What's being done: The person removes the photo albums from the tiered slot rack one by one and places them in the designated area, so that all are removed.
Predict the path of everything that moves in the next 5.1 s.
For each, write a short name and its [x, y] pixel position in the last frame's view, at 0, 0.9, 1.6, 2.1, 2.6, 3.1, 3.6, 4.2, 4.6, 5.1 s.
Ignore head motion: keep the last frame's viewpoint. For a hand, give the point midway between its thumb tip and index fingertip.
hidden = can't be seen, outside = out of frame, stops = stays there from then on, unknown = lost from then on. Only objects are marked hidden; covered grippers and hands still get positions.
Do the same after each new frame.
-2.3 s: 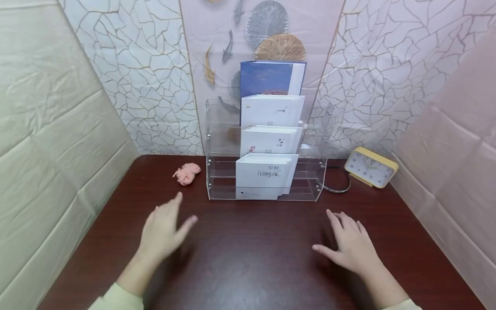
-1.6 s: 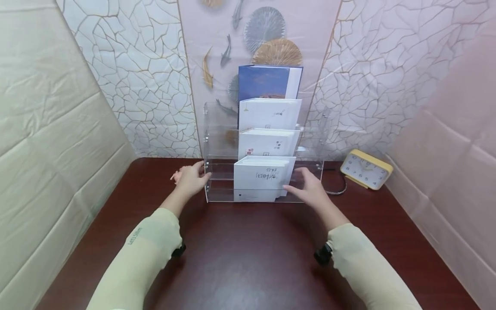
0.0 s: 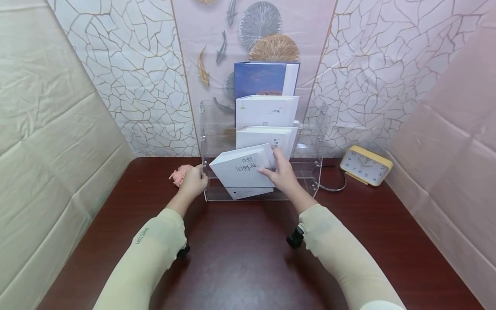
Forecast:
white photo album with black calligraphy: [244, 173] [241, 163] [348, 177] [359, 202] [368, 221] [368, 220] [377, 219] stops
white photo album with yellow furniture drawing: [264, 139] [264, 139] [264, 139] [264, 139] [264, 139] [264, 139] [264, 139] [264, 151] [256, 149] [239, 143]
right hand: [267, 163] [266, 150] [375, 154] unknown

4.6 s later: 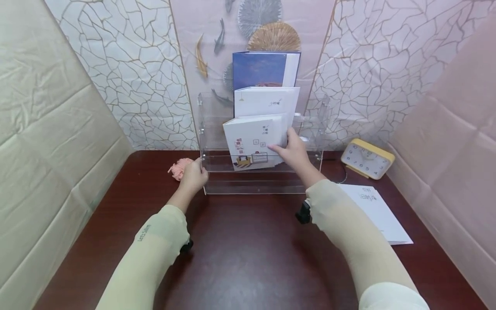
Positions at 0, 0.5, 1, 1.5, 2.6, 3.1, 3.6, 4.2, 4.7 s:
white photo album with yellow furniture drawing: [255, 143] [238, 137] [250, 128] [309, 148] [321, 224] stops
white photo album with blue tent drawing: [266, 104] [266, 104] [266, 104] [266, 104] [266, 104] [266, 104] [266, 104] [266, 104] [262, 118]
right hand: [279, 140] [260, 130] [276, 120] [333, 137] [342, 209] [335, 223] [333, 197] [303, 110] [288, 119]

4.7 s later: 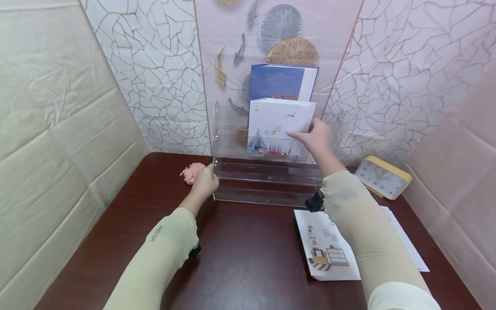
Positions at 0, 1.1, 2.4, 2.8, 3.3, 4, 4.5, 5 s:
white photo album with blue tent drawing: [279, 128] [254, 101] [271, 234] [267, 236] [268, 238] [272, 239] stops
blue photo album: [283, 88] [283, 88] [283, 88] [283, 88] [283, 88] [283, 88] [282, 93] [261, 79]
right hand: [302, 130] [279, 95] [295, 220] [290, 227] [286, 234] [314, 89] [304, 92] [285, 73]

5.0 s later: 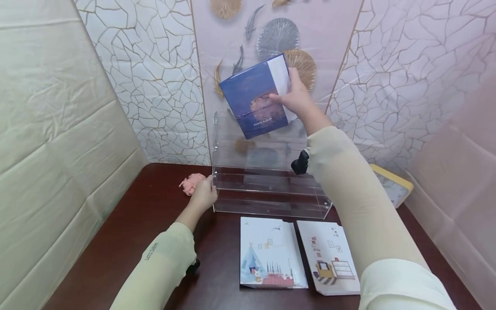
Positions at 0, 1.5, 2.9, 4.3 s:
blue photo album: [260, 96] [304, 94] [240, 242] [205, 250]
right hand: [283, 83] [329, 92] [259, 226] [227, 236]

